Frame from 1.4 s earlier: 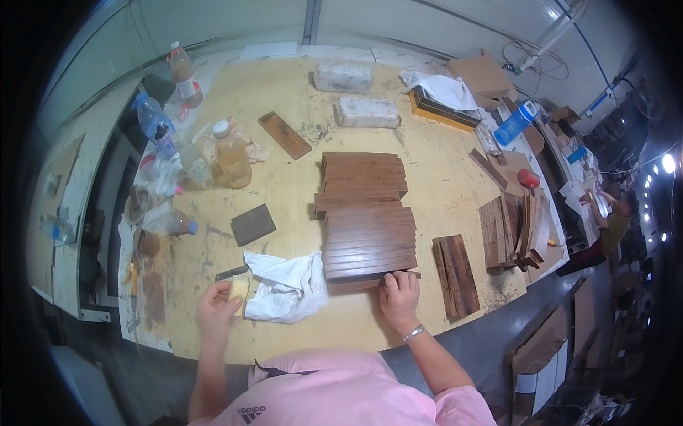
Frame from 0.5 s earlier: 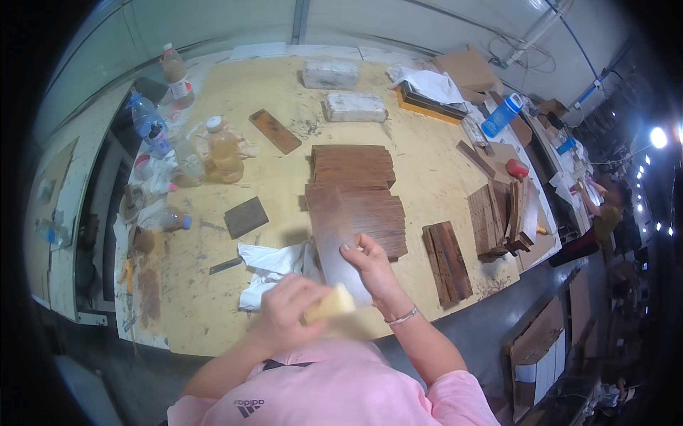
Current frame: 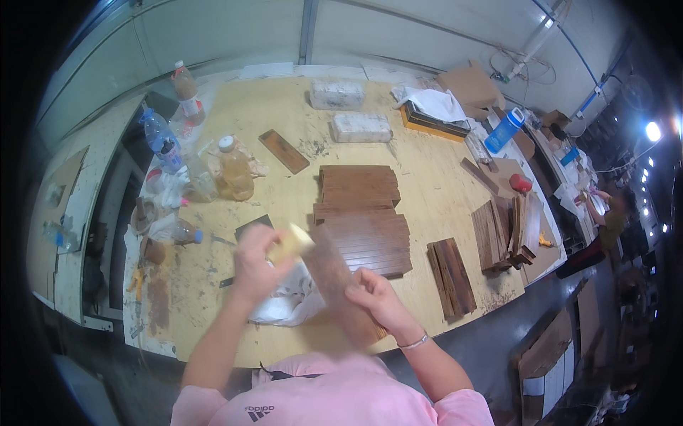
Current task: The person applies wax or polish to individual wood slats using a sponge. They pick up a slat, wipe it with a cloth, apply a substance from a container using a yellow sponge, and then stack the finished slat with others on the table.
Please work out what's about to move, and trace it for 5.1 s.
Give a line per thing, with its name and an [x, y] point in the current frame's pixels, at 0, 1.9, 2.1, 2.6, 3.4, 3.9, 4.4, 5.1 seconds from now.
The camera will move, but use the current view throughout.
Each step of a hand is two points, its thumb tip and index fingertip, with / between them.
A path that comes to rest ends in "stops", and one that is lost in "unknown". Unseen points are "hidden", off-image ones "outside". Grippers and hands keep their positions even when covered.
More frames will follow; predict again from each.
yellow sponge: [289, 245] [335, 289] [359, 306] [324, 290] [361, 318] [317, 230] [297, 249] [284, 273]
brown wood slat: [339, 285] [378, 247] [381, 247] [396, 248] [354, 261] [331, 291] [438, 250] [457, 274]
left hand: [290, 258]/[283, 238] [330, 303]/[331, 280] [348, 313]/[353, 293] [327, 303]/[324, 283] [347, 322]/[353, 300] [310, 233]/[303, 215] [298, 261]/[291, 245] [284, 287]/[279, 271]
right hand: [346, 289]/[350, 287] [395, 240]/[366, 232] [399, 241]/[369, 231] [416, 246]/[388, 224] [369, 259]/[338, 266] [346, 285]/[319, 293] [435, 268]/[439, 251] [381, 281]/[385, 277]

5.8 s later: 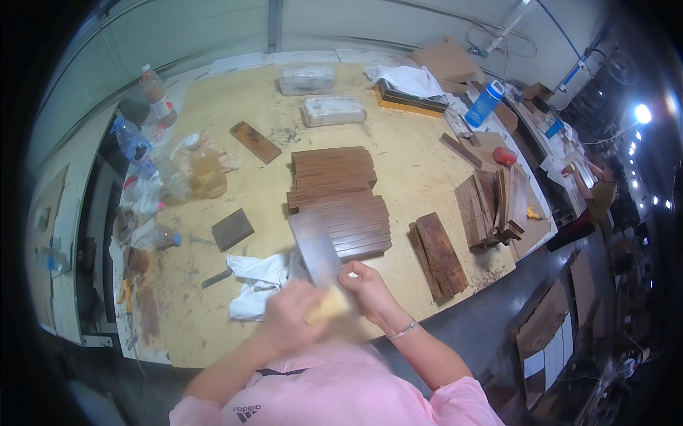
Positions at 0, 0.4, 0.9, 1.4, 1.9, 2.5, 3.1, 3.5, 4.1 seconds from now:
yellow sponge: [328, 306] [279, 251] [275, 238] [328, 296] [270, 257] [329, 320] [322, 282] [311, 292] [342, 293]
brown wood slat: [318, 256] [324, 285] [321, 278] [346, 228] [357, 233] [363, 236] [371, 234] [367, 234] [320, 249]
left hand: [321, 314]/[319, 294] [279, 264]/[272, 246] [271, 246]/[259, 230] [320, 304]/[316, 283] [273, 273]/[262, 254] [323, 325]/[320, 305] [320, 297]/[317, 272] [308, 305]/[307, 285] [329, 302]/[334, 279]
right hand: [339, 273]/[341, 275] [343, 297]/[344, 296] [346, 296]/[348, 293] [351, 251]/[358, 249] [363, 245]/[359, 239] [356, 243]/[368, 228] [385, 225]/[352, 228] [385, 227]/[353, 222] [342, 254]/[314, 263]

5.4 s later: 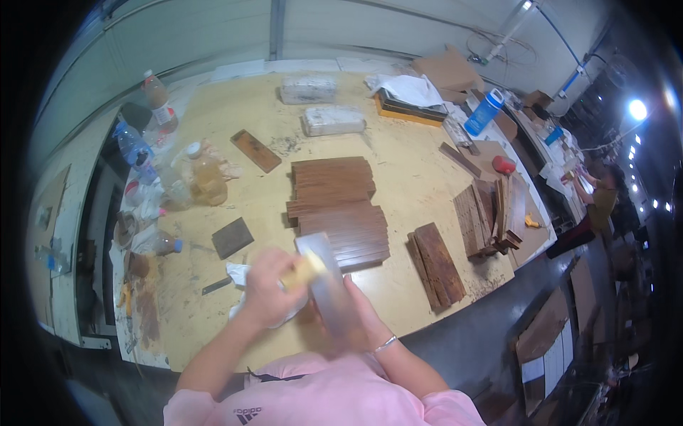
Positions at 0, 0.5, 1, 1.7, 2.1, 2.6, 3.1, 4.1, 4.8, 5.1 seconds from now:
yellow sponge: [303, 269] [356, 318] [304, 302] [290, 298] [311, 285] [264, 240] [269, 264] [300, 272] [325, 303] [308, 265]
brown wood slat: [331, 291] [381, 247] [436, 248] [440, 259] stops
brown wood slat: hidden [361, 257] [361, 257] [338, 272] [328, 274] [313, 285] [332, 260] [359, 241] [348, 251] [319, 260]
left hand: [302, 285]/[298, 265] [349, 333]/[351, 311] [304, 316]/[299, 296] [294, 316]/[287, 295] [308, 298]/[306, 280] [269, 256]/[261, 236] [271, 279]/[261, 261] [304, 294]/[298, 272] [319, 318]/[315, 293] [309, 285]/[305, 265]
right hand: [351, 275]/[316, 289] [402, 248]/[368, 245] [430, 260]/[443, 243] [351, 289]/[358, 286] [338, 290]/[336, 288] [336, 303]/[333, 298] [347, 269]/[337, 266] [354, 254]/[358, 245] [349, 255]/[329, 258] [326, 272]/[307, 279]

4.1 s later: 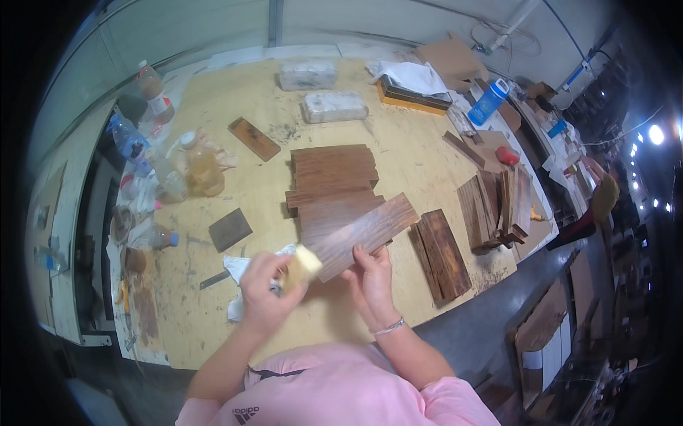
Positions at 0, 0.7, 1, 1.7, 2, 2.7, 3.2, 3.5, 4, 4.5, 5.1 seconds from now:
yellow sponge: [301, 267] [327, 300] [309, 260] [286, 234] [270, 249] [325, 305] [292, 293] [300, 292] [286, 298] [287, 298] [327, 323]
brown wood slat: [364, 236] [352, 246] [322, 256] [325, 288] [339, 273] [362, 246] [446, 226] [446, 251] stops
brown wood slat: [349, 253] [349, 253] [349, 253] [349, 253] [349, 253] [349, 253] [349, 253] [349, 253] [341, 259] [338, 269] [322, 261]
left hand: [305, 290]/[298, 267] [321, 315]/[317, 290] [311, 280]/[306, 260] [284, 248]/[273, 230] [274, 259]/[265, 246] [317, 317]/[319, 296] [291, 306]/[287, 287] [298, 305]/[293, 287] [285, 310]/[278, 293] [284, 313]/[278, 296] [315, 327]/[314, 307]
right hand: [357, 247]/[361, 238] [351, 248]/[330, 251] [328, 266]/[308, 273] [325, 295]/[299, 298] [355, 267]/[314, 276] [379, 241]/[347, 237] [439, 247]/[461, 228] [407, 257]/[420, 239] [356, 266]/[360, 255] [357, 265]/[361, 261] [334, 271]/[332, 261]

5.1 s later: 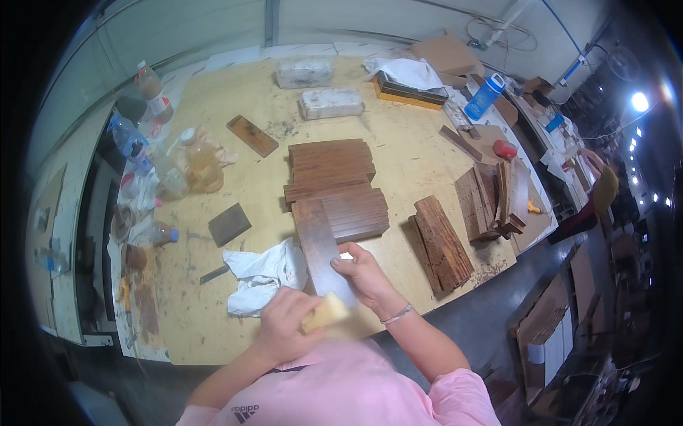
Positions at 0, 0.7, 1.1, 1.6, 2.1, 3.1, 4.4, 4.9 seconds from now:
yellow sponge: [326, 313] [253, 229] [273, 239] [266, 240] [285, 249] [328, 304] [299, 283] [302, 246]
brown wood slat: [321, 251] [326, 286] [328, 289] [350, 245] [340, 240] [368, 224] [361, 240] [329, 258]
left hand: [314, 317]/[313, 296] [258, 247]/[254, 226] [265, 246]/[263, 226] [264, 256]/[258, 235] [287, 266]/[279, 245] [322, 313]/[323, 293] [296, 296]/[293, 276] [298, 260]/[294, 239]
right hand: [332, 262]/[331, 253] [346, 293]/[340, 281] [354, 297]/[346, 286] [359, 257]/[355, 251] [350, 248]/[347, 245] [368, 236]/[373, 224] [380, 231]/[348, 230] [345, 253]/[315, 259]

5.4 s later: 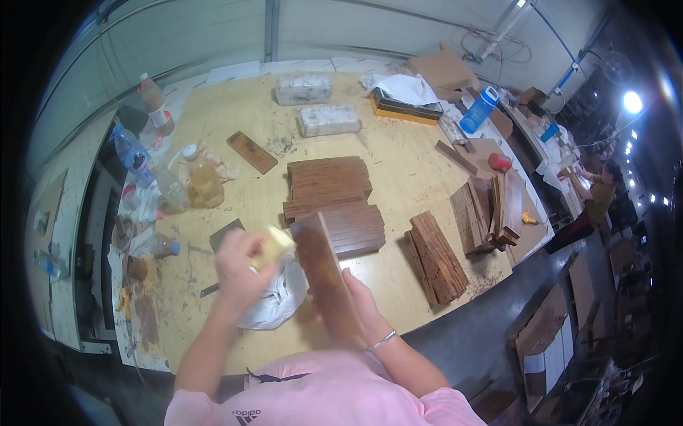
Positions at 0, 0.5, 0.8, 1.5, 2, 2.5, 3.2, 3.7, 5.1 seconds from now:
yellow sponge: [272, 248] [280, 233] [276, 245] [266, 262] [260, 275] [278, 286] [321, 341] [258, 236] [278, 290]
brown wood slat: [326, 277] [310, 292] [319, 300] [434, 245] [440, 251] stops
brown wood slat: hidden hidden [344, 253] [344, 253] [338, 261] [343, 273] [340, 259] [316, 286] [356, 248]
left hand: [271, 259]/[263, 241] [279, 247]/[271, 229] [277, 258]/[268, 241] [267, 278]/[259, 262] [260, 291]/[254, 272] [277, 303]/[271, 282] [316, 350]/[320, 328] [258, 247]/[249, 228] [279, 301]/[276, 279]
right hand: [342, 270]/[315, 278] [323, 287]/[303, 299] [336, 302]/[308, 297] [436, 254]/[452, 233] [350, 264]/[353, 252] [345, 278]/[343, 280] [347, 257]/[335, 253] [326, 291]/[314, 282] [363, 249]/[355, 241]

